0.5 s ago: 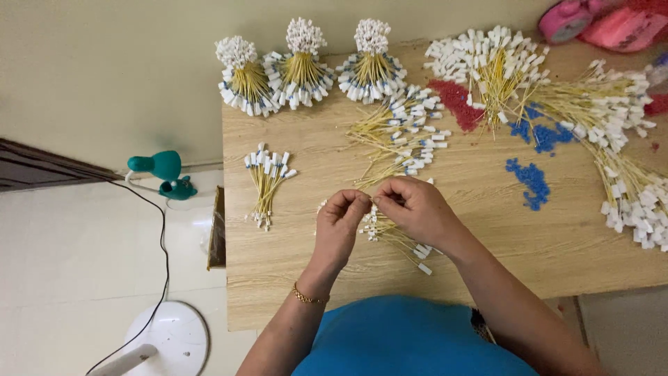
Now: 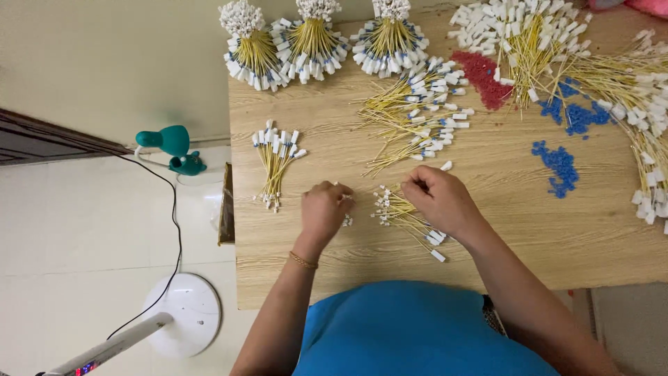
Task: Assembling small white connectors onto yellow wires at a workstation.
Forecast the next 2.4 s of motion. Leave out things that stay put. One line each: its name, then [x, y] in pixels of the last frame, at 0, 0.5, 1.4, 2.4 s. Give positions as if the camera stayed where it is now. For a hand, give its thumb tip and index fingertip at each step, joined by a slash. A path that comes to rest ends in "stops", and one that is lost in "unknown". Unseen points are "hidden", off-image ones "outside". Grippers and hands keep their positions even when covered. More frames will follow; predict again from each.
left hand: [350, 198]/[348, 192] [353, 197]/[351, 196] [377, 179]/[381, 171] [383, 184]/[390, 178]

